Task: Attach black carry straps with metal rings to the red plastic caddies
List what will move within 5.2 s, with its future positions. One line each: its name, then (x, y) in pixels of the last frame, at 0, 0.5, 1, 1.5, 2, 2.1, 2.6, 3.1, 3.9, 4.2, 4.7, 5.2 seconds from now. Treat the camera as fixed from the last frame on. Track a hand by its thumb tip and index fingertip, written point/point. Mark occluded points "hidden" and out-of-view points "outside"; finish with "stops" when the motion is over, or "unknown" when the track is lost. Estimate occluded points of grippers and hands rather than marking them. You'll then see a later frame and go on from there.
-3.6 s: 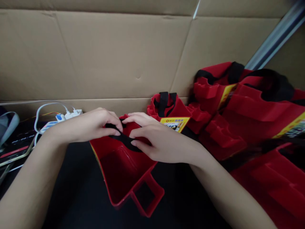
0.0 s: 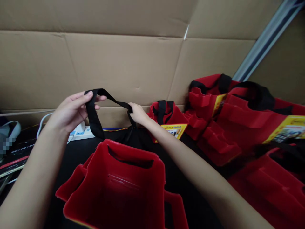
black strap with metal rings: (109, 101) (127, 122) (121, 137) (124, 135) (121, 135) (120, 136) (118, 133) (120, 129) (124, 125) (125, 125) (124, 124) (127, 123)
left hand: (93, 95)/(97, 96) (101, 123)/(104, 116) (106, 136)/(107, 123) (122, 135)/(122, 131) (118, 130)/(117, 127) (116, 126)/(115, 124) (119, 117)/(118, 117) (118, 115)/(118, 115) (127, 116)/(125, 116) (127, 117)/(123, 118) (121, 114)/(121, 116) (120, 114)/(120, 116)
right hand: (130, 111)/(126, 107) (143, 100)/(140, 103) (146, 148)/(138, 151) (127, 132)/(129, 127) (129, 136)/(123, 132) (128, 144)/(123, 135) (126, 140)/(127, 137) (128, 124)/(126, 123) (132, 114)/(132, 112) (131, 115)/(128, 115) (124, 115)/(125, 117) (129, 111)/(124, 110)

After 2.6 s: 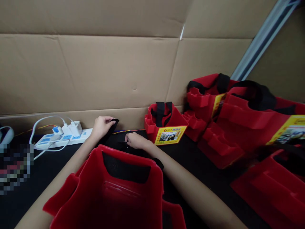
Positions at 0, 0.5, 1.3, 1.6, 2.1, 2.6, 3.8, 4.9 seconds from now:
black strap with metal rings: (115, 136) (117, 132) (121, 128) (121, 128) (120, 127) (124, 126) (125, 119) (123, 125)
left hand: (116, 120)/(115, 120) (115, 118)/(115, 117) (123, 119)/(122, 119) (123, 120)/(119, 121) (117, 117)/(117, 119) (116, 117)/(116, 119) (120, 121)/(114, 121) (113, 123)/(123, 119)
right hand: (124, 144)/(125, 140) (126, 127)/(124, 125) (128, 117)/(129, 115) (127, 117)/(125, 117) (120, 118)/(121, 120) (125, 114)/(120, 113) (153, 94)/(153, 95) (118, 123)/(119, 121)

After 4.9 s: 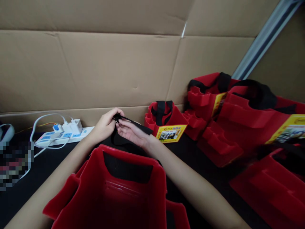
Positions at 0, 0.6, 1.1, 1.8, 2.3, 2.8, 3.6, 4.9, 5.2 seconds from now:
black strap with metal rings: (123, 123) (127, 118) (116, 117) (116, 119) (120, 126) (120, 116) (115, 119) (128, 117) (124, 121)
left hand: (113, 121)/(123, 117) (124, 121)/(127, 109) (108, 105)/(106, 105) (115, 114)/(115, 115) (128, 131)/(127, 116) (119, 121)/(115, 111) (118, 117)/(116, 108) (124, 125)/(123, 117) (123, 124)/(123, 111)
right hand: (118, 121)/(119, 120) (125, 117)/(122, 115) (127, 121)/(125, 110) (126, 116)/(123, 108) (123, 120)/(122, 112) (145, 106)/(146, 100) (119, 117)/(125, 109) (144, 113)/(127, 101) (124, 123)/(119, 107)

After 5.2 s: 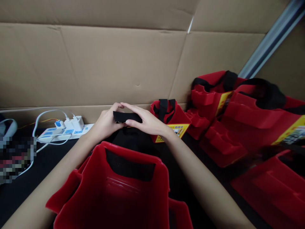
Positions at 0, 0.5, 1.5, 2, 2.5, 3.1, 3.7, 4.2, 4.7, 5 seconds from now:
black strap with metal rings: (127, 118) (128, 119) (130, 124) (131, 122) (128, 126) (123, 121) (120, 124) (125, 125) (125, 125) (122, 124)
left hand: (125, 121)/(125, 108) (126, 124)/(127, 108) (127, 127)/(133, 112) (126, 118)/(125, 115) (125, 118)/(125, 117) unknown
right hand: (127, 120)/(121, 104) (134, 112)/(132, 117) (126, 121)/(129, 120) (127, 118)/(127, 112) (127, 119)/(128, 117) (130, 116)/(133, 114) (131, 120)/(133, 117) (134, 121)/(135, 118) (132, 116)/(132, 113) (129, 116)/(128, 111)

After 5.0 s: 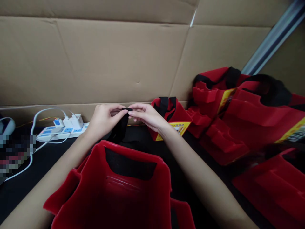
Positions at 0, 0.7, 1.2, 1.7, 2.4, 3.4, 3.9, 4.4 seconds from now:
black strap with metal rings: (122, 122) (124, 116) (127, 119) (124, 119) (126, 124) (126, 115) (133, 109) (125, 97)
left hand: (128, 111)/(128, 111) (128, 118)/(121, 113) (129, 118)/(116, 119) (121, 117)/(109, 119) (128, 118)/(127, 118) (128, 119)/(129, 113) (128, 115)/(132, 118) (115, 101)/(114, 95)
right hand: (129, 114)/(128, 109) (130, 109)/(124, 106) (127, 125)/(124, 112) (131, 123)/(129, 111) (125, 126)/(116, 117) (134, 108)/(132, 100) (145, 95)/(144, 87) (149, 91)/(144, 80)

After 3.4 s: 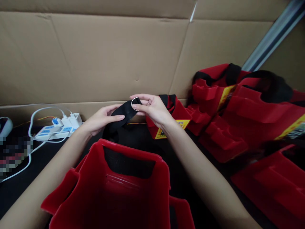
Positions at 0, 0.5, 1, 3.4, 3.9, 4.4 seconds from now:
red plastic caddy with yellow label: (115, 190) (115, 190) (115, 190) (115, 190) (115, 190) (133, 184)
black strap with metal rings: (125, 113) (132, 107) (124, 95) (128, 152) (126, 155) (139, 153)
left hand: (126, 117)/(128, 111) (127, 113)/(131, 117) (113, 99)/(112, 93) (115, 205)/(142, 196) (108, 160)/(100, 150) unknown
right hand: (133, 106)/(130, 98) (144, 92)/(143, 84) (147, 88)/(142, 77) (143, 162)/(131, 153) (145, 174)/(138, 165) (180, 213)/(177, 207)

